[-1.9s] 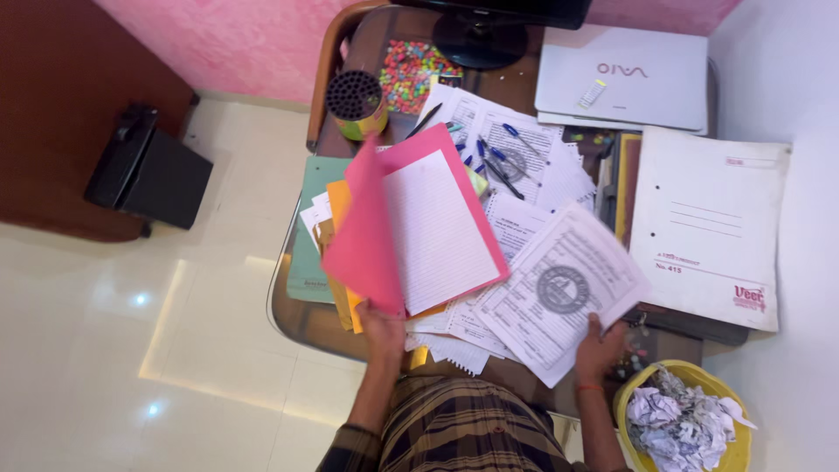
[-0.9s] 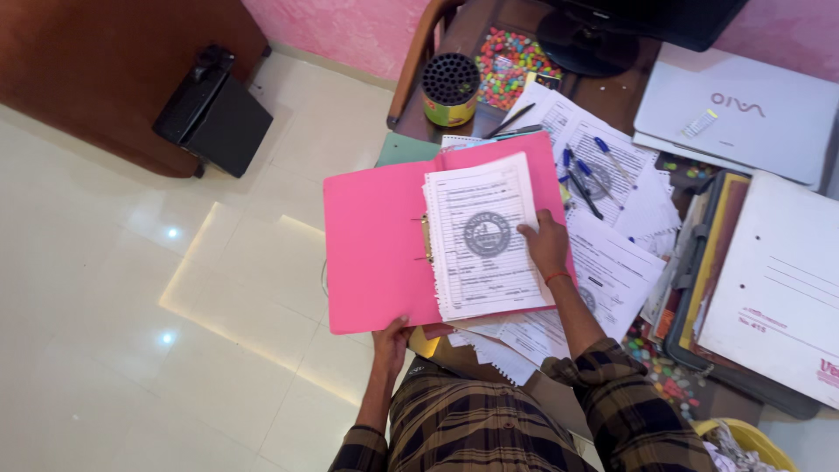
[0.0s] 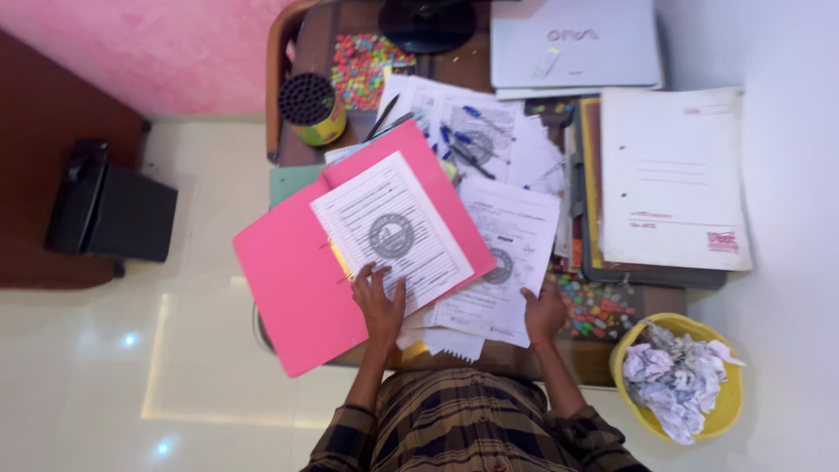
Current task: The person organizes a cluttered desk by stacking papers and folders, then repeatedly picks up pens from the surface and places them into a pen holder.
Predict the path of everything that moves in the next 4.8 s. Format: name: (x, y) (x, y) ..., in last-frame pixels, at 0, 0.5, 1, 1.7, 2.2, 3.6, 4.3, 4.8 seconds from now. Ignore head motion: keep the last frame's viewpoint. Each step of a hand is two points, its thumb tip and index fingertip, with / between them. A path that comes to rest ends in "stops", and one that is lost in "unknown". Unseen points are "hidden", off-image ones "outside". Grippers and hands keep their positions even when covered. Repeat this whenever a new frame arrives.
printed sheet with round seal: (503, 262) (562, 259) (450, 221) (398, 236) (396, 229) hidden hidden hidden
printed sheet with round seal: hidden (509, 245) (509, 245) (509, 245) (495, 251) (400, 235) (386, 223) (389, 230)
printed sheet with round seal: hidden hidden hidden hidden hidden (495, 252) (495, 252) (523, 249)
left hand: (405, 282)/(390, 269) (482, 290)/(474, 266) (419, 291)/(397, 253) (388, 286)/(367, 260) (423, 281)/(411, 255) (397, 275)/(363, 244) (419, 268)/(399, 242) (458, 279)/(446, 255)
right hand: (521, 289)/(538, 289) (604, 291)/(608, 288) (501, 233)/(503, 218) (502, 263)/(528, 252) (522, 273)/(535, 277) (450, 247)/(453, 221) (508, 281)/(542, 275) (556, 280)/(565, 280)

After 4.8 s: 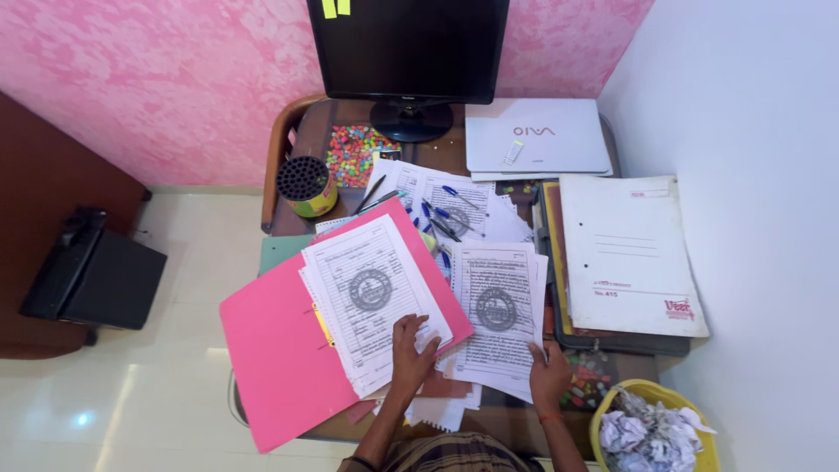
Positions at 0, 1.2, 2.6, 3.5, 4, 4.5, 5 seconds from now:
pink folder: (334, 324) (334, 324) (334, 324) (334, 324) (344, 319) stops
printed sheet with round seal: (496, 311) (384, 282) (374, 285) hidden hidden hidden hidden
printed sheet with round seal: hidden (502, 325) (542, 314) (389, 286) stops
left hand: (437, 340)/(425, 315) (385, 340)/(356, 299) (481, 348)/(467, 312) (378, 340)/(349, 304) (349, 346)/(322, 329) (298, 369)/(251, 370) (285, 390)/(236, 365)
right hand: (534, 342)/(542, 342) (442, 291)/(437, 272) (592, 349)/(598, 345) (431, 302)/(438, 268) (449, 297)/(469, 273) (453, 301)/(462, 272) (462, 302)/(463, 274)

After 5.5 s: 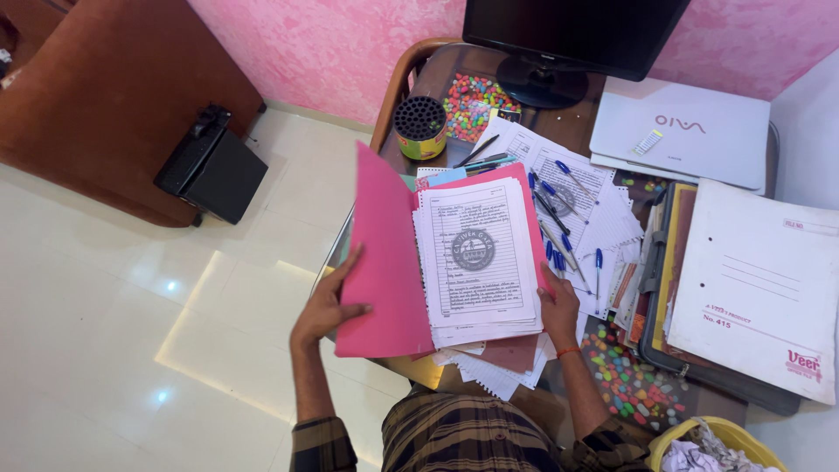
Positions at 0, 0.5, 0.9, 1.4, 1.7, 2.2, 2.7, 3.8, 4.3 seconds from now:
pink folder: (433, 260) (476, 248) (482, 244) (426, 265) (424, 267) (418, 278) (423, 276) (476, 280) (580, 263)
printed sheet with round seal: (473, 252) (473, 252) (473, 252) (489, 249) (491, 252) (480, 256) (476, 257) hidden hidden
left hand: (370, 313)/(360, 245) (483, 314)/(508, 258) (512, 295)/(530, 246) (342, 307)/(319, 266) (343, 310)/(308, 267) (362, 311)/(319, 257) (377, 308)/(341, 242) (440, 310)/(428, 269) (524, 289)/(517, 225)
right hand: (539, 292)/(545, 264) (546, 302)/(542, 276) (546, 285)/(553, 263) (525, 254)/(545, 243) (518, 245)/(549, 235) (502, 258)/(532, 232) (509, 256)/(528, 233) (519, 298)/(523, 268) (611, 307)/(652, 266)

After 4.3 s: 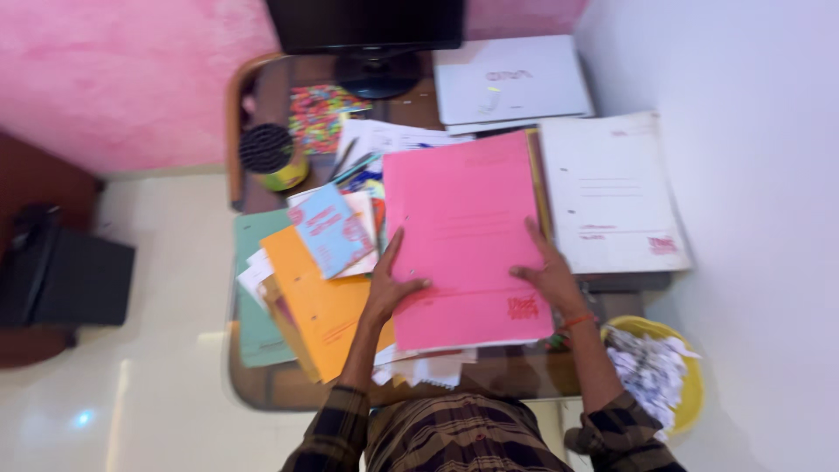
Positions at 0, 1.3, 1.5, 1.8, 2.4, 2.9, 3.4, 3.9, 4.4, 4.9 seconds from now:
pink folder: (467, 243) (620, 206) stops
light blue book: (330, 231) (330, 231) (330, 231) (330, 231) (325, 241) (339, 291) (368, 338) (383, 269) (380, 269) (393, 276)
white pastel-cover book: (361, 236) (361, 236) (361, 236) (361, 236) (365, 231) (400, 267) (391, 274) stops
left hand: (429, 285)/(401, 228) (552, 258)/(535, 211) (488, 283)/(471, 244) (378, 298)/(347, 277) (352, 279)/(322, 254) (349, 337)/(340, 291) (391, 388)/(370, 337) (401, 312)/(381, 274) (403, 316)/(383, 282) (401, 313)/(387, 290)
right hand: (509, 270)/(529, 219) (626, 229)/(642, 206) (546, 234)/(560, 212) (420, 260)/(428, 233) (370, 270)/(381, 241) (425, 285)/(431, 265) (405, 344)/(408, 299) (415, 282)/(407, 255) (413, 287)/(409, 264) (421, 304)/(420, 283)

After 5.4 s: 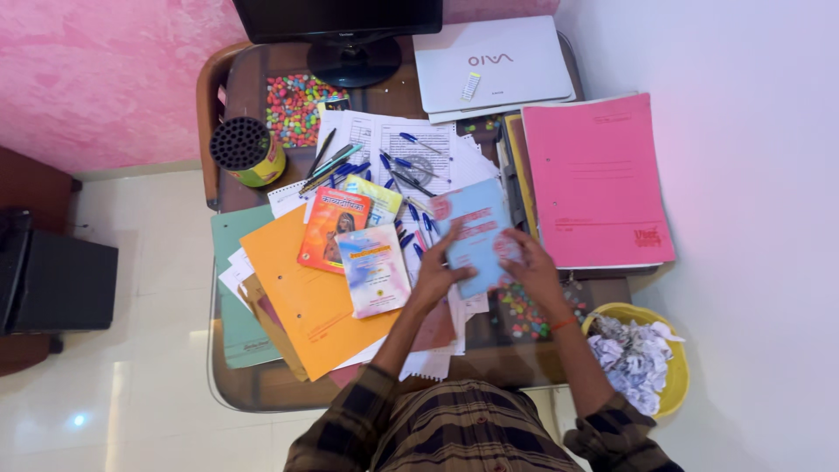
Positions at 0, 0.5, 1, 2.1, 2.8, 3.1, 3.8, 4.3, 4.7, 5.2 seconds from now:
light blue book: (477, 236) (607, 200) (627, 187) (487, 202) (385, 263) stops
white pastel-cover book: (374, 270) (374, 270) (374, 270) (385, 272) (376, 293) stops
orange folder: (315, 288) (315, 288) (315, 288) (315, 288) (335, 284) (334, 285) (334, 283) (330, 287) (329, 292) (273, 318)
left hand: (475, 275)/(459, 222) (579, 241)/(567, 189) (600, 252)/(597, 208) (377, 281)/(353, 259) (320, 310)/(297, 292) (321, 311)/(300, 290) (333, 319)/(312, 288) (333, 323)/(307, 291) (331, 331)/(305, 299) (263, 370)/(229, 331)
right hand: (502, 265)/(507, 235) (616, 232)/(630, 202) (630, 228)/(640, 206) (501, 236)/(514, 211) (412, 288)/(425, 267) stops

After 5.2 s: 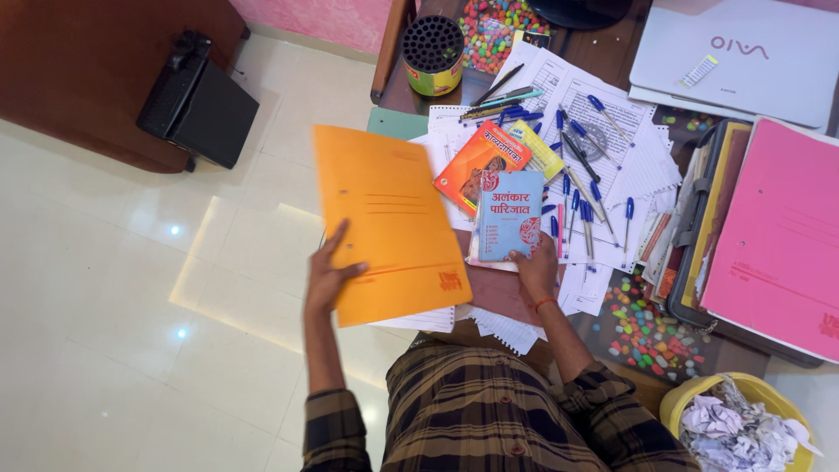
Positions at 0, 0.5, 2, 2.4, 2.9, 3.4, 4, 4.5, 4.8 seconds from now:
light blue book: (510, 216) (490, 218) hidden hidden hidden hidden hidden hidden hidden
white pastel-cover book: (475, 244) (521, 208) hidden hidden hidden hidden hidden hidden hidden
orange folder: (391, 226) (357, 172) (446, 216) (455, 215) stops
blue-capped pen: hidden hidden (564, 230) (564, 230) (573, 237) (468, 144) outside outside hidden
left hand: (366, 269)/(348, 221) (340, 256)/(306, 214) (418, 266)/(401, 224) (428, 262)/(413, 227) (454, 256)/(445, 232) (450, 211)/(447, 181) (421, 128)/(413, 101) (427, 96)/(412, 58) (459, 121)/(457, 103)
right hand: (512, 252)/(536, 233) (503, 252)/(526, 229) (536, 250)/(543, 245) (553, 260)/(565, 258) (539, 260)/(563, 235) (480, 179)/(517, 137) (444, 39)/outside (438, 63)/(447, 33) (549, 161)/(562, 157)

